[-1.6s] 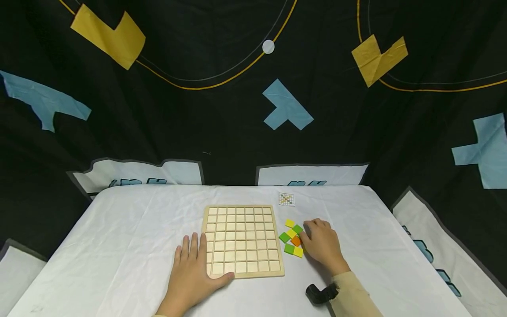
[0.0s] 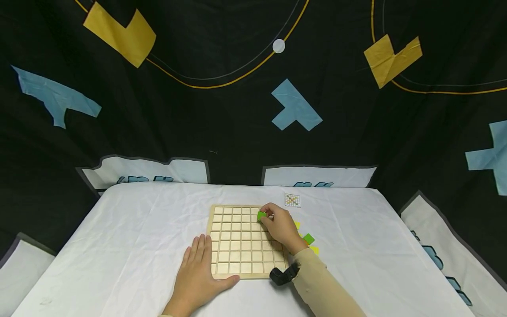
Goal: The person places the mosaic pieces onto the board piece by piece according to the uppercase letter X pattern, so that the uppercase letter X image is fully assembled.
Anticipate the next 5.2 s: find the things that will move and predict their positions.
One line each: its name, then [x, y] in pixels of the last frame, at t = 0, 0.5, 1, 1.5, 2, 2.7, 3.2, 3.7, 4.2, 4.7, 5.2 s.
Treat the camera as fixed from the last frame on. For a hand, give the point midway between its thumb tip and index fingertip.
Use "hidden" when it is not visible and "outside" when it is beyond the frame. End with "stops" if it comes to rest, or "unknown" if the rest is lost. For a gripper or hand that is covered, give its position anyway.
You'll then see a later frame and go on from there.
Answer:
green square tile: [261, 216] [232, 215] [227, 217] stops
green square tile: [309, 239] [309, 239] [309, 239] [309, 239] [309, 239] [309, 239] [308, 236] [295, 229] [254, 225] [238, 224] [236, 225]
right hand: [254, 214] [225, 213] [221, 215] [225, 222] [260, 224] [299, 237] [297, 236] [285, 227] [245, 223] [229, 222] [227, 224]

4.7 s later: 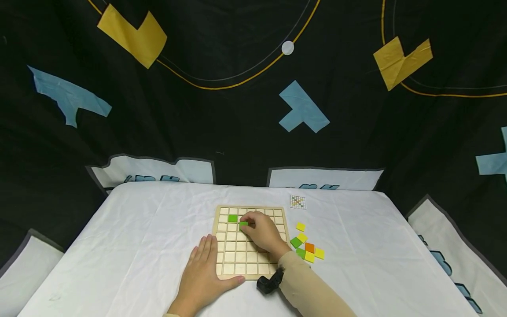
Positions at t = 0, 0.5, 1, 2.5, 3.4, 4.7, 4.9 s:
orange square tile: [310, 248] [310, 248] [310, 248] [309, 243] [254, 235] stops
right hand: [235, 223] [233, 224] [241, 230] [302, 242] [248, 232] [283, 237] [287, 241]

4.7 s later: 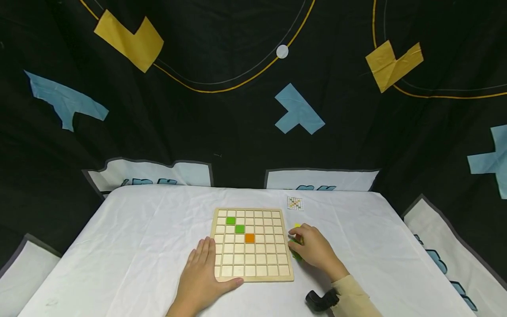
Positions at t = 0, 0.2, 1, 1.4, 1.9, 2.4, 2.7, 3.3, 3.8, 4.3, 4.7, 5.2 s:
green square tile: [294, 243] [294, 243] [296, 243] [286, 241] [265, 246] [259, 246] stops
green square tile: [296, 255] [296, 255] [296, 255] [296, 255] [296, 255] [296, 255] [296, 255] [296, 255] [296, 255] [299, 255] [296, 248] [276, 252]
right hand: [281, 238] [285, 242] [287, 243] [281, 238] [259, 242] [254, 243] [253, 246] [267, 241] [291, 247] [290, 255] [289, 248] [269, 251]

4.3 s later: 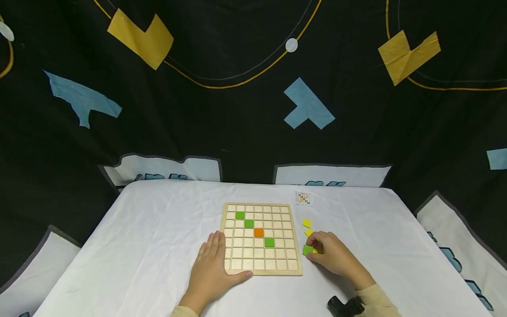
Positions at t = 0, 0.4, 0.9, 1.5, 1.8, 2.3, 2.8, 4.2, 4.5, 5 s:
green square tile: [308, 250] [305, 244] [285, 247] [281, 249] stops
right hand: [299, 250] [298, 244] [278, 246] [274, 248] [274, 248] [274, 250] [274, 252] [303, 234] [302, 232] [297, 226]

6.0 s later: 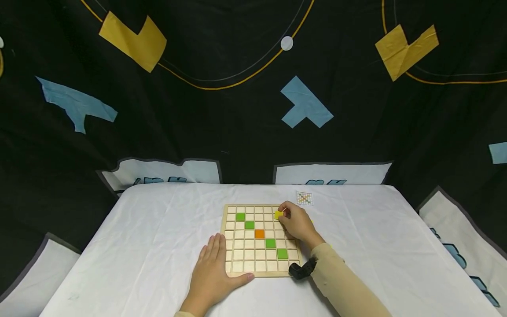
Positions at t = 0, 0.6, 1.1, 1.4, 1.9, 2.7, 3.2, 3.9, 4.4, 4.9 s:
yellow square tile: hidden hidden hidden hidden hidden [307, 222] [307, 222] [302, 220] [294, 221] [285, 221]
right hand: [272, 214] [270, 214] [270, 216] [271, 217] [285, 215] [300, 221] [299, 221] [295, 218] [286, 219] [277, 219]

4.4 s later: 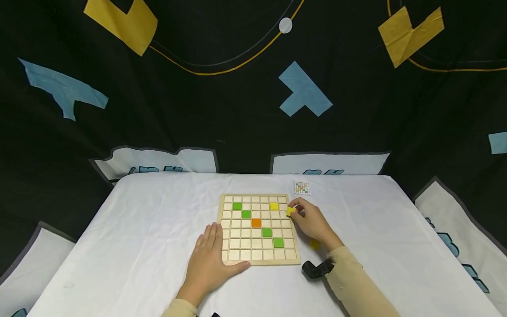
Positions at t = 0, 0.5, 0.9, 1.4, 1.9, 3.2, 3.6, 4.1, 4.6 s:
yellow square tile: [291, 211] [282, 211] [276, 213] [271, 212] [268, 213] stops
right hand: [283, 209] [274, 210] [268, 212] [263, 210] [260, 211] [262, 214] [271, 209] [295, 208] [309, 222]

